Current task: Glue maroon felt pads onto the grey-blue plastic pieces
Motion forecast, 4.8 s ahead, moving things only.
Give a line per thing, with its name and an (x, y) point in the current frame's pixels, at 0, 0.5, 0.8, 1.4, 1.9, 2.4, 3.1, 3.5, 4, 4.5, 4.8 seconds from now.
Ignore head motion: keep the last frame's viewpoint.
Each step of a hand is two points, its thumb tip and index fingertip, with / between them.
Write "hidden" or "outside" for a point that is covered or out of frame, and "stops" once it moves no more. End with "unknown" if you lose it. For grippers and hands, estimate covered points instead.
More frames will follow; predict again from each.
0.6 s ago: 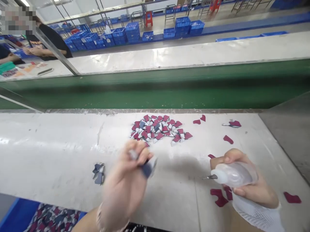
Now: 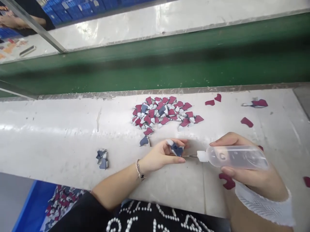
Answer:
clear plastic glue bottle: (233, 157) (226, 165) (220, 162) (214, 159) (216, 158) (214, 162) (221, 167) (225, 170) (224, 167) (230, 169) (226, 169)
grey-blue plastic piece: (176, 150) (183, 157) (182, 156) (182, 155) (183, 155) (181, 154) (183, 155) (183, 156) (184, 156) (181, 153) (181, 154)
left hand: (186, 162)/(182, 146) (191, 173)/(184, 153) (190, 170)/(185, 152) (191, 169)/(184, 151) (191, 169)/(185, 150) (190, 167)/(184, 150) (189, 173)/(183, 151) (189, 174)/(183, 152) (191, 175)/(184, 153) (189, 169)/(179, 149) (190, 168)/(180, 149)
right hand: (212, 161)/(214, 149) (205, 162)/(213, 160) (199, 160)/(207, 159) (195, 157)/(205, 158) (196, 155)/(206, 158) (195, 161)/(201, 159) (202, 166)/(214, 167) (203, 168)/(213, 169) (203, 166)/(213, 166) (207, 168)/(215, 165) (203, 168)/(212, 166)

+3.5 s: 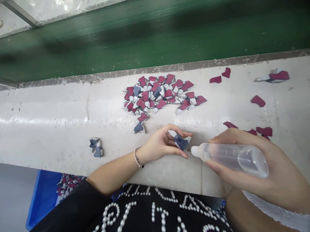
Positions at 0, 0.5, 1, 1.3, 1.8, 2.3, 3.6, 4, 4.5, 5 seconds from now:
clear plastic glue bottle: (232, 158) (230, 154) (238, 157) (232, 157) (224, 153) (229, 158) (239, 151) (236, 151) (250, 152) (203, 125)
left hand: (187, 160)/(181, 137) (188, 161)/(182, 138) (186, 155)/(177, 134) (187, 155)/(177, 135) (188, 157)/(179, 137) (187, 156)/(179, 136) (188, 160)/(184, 139) (189, 161)/(185, 139) (188, 160)/(184, 140) (185, 154)/(175, 135)
right hand: (204, 156)/(215, 156) (204, 153)/(215, 153) (208, 156)/(219, 151) (203, 156)/(214, 153) (200, 155)/(208, 149) (201, 159)/(212, 154) (211, 151)/(223, 147) (209, 151)/(218, 148) (223, 156)/(226, 140) (191, 128)/(193, 118)

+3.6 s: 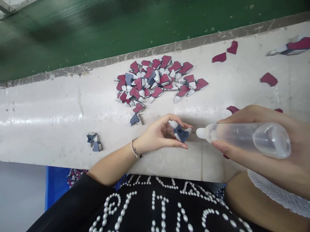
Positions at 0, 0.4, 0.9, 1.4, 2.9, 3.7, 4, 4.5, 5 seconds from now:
clear plastic glue bottle: (245, 137) (241, 139) (259, 138) (203, 112) (191, 118) stops
grey-blue plastic piece: (181, 133) (181, 135) (182, 135) (175, 129) (175, 132) (177, 133) (177, 135) (181, 145) (179, 142)
maroon felt pad: hidden hidden hidden hidden (182, 140) (180, 134) (179, 136) (185, 149) (182, 145)
left hand: (187, 150)/(182, 128) (188, 151)/(183, 129) (186, 150)/(182, 129) (183, 145)/(172, 125) (183, 146)/(178, 135) (183, 146)/(181, 135) (183, 147)/(180, 138) (190, 163)/(187, 150) (187, 159)/(183, 148)
right hand: (211, 140)/(225, 135) (209, 140)/(220, 136) (226, 145)/(230, 126) (190, 116)/(192, 105) (192, 152)/(192, 150) (185, 138)/(189, 139) (182, 136)/(187, 138) (185, 143)/(186, 150) (185, 145)/(182, 146)

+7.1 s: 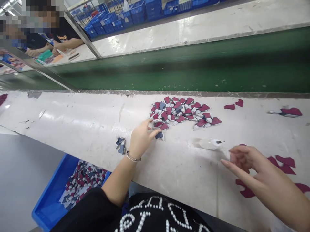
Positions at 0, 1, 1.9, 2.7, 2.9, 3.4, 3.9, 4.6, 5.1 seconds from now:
clear plastic glue bottle: (208, 144) (254, 165) (246, 159) (240, 159) (237, 159) (235, 159) (236, 160) (239, 164) (248, 171)
grey-blue plastic piece: (120, 142) (126, 138) (195, 158) (200, 161) stops
left hand: (162, 130)/(153, 124) (130, 139)/(127, 133) (197, 168)/(191, 158) (198, 167)/(201, 159) stops
right hand: (222, 161)/(226, 155) (244, 167)/(245, 155) (228, 169)/(230, 152) (215, 159)/(227, 161) (213, 159)/(227, 162) (213, 161)/(226, 162) (212, 161)/(225, 162) (217, 169)/(229, 168) (222, 176)/(235, 174)

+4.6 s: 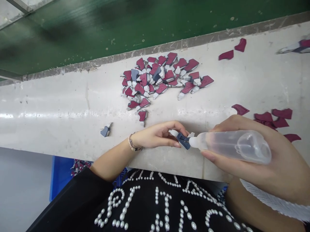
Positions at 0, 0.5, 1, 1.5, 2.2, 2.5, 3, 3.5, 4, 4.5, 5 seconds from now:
clear plastic glue bottle: (232, 145) (245, 151) (250, 144) (239, 144) (261, 141) (222, 121) (201, 117) (196, 116) stops
grey-blue plastic piece: (183, 139) (184, 140) (184, 141) (185, 144) (184, 144) (181, 146) (177, 132) (180, 136) (179, 134) (179, 129) (179, 133)
maroon felt pad: hidden hidden hidden hidden hidden hidden hidden (226, 145) (205, 145) (188, 146) (186, 138)
left hand: (183, 148)/(187, 137) (182, 148)/(187, 137) (182, 148)/(187, 138) (183, 152)/(188, 141) (180, 153)/(184, 141) (177, 156)/(180, 143) (177, 144)/(173, 129) (182, 147)/(176, 133) (180, 146)/(176, 131) (180, 139)/(178, 128) (183, 145)/(180, 133)
right hand: (201, 151)/(216, 146) (208, 157)/(224, 151) (211, 147)/(232, 144) (205, 148)/(221, 144) (235, 147)/(246, 124) (210, 129)/(216, 105) (193, 121)/(207, 108) (217, 146)/(229, 149) (204, 147)/(202, 145) (193, 148)/(190, 149) (193, 136)/(191, 138)

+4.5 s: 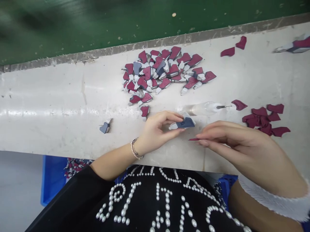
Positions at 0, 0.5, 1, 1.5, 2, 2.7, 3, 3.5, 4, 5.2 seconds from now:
grey-blue plastic piece: (184, 123) (185, 127) (183, 123) (182, 123) (183, 123) (183, 124) (184, 128) (186, 135) (188, 130) (184, 146)
maroon felt pad: (195, 139) (193, 131) (188, 126) (186, 124) (186, 124) (185, 125) (187, 131) (188, 140) (187, 134) (184, 151)
left hand: (185, 133)/(183, 122) (189, 138)/(186, 126) (186, 132)/(183, 123) (188, 134)/(184, 123) (188, 134)/(184, 123) (187, 134)/(185, 125) (189, 141)/(186, 130) (190, 148)/(188, 137) (186, 139)/(186, 127) (191, 157)/(178, 150)
right hand: (201, 140)/(197, 142) (200, 129)/(197, 131) (193, 126)/(196, 126) (190, 123)/(194, 125) (192, 121)/(195, 126) (191, 123)/(195, 127) (192, 127)/(192, 125) (190, 128)/(199, 144) (189, 136)/(182, 129) (182, 149)/(200, 154)

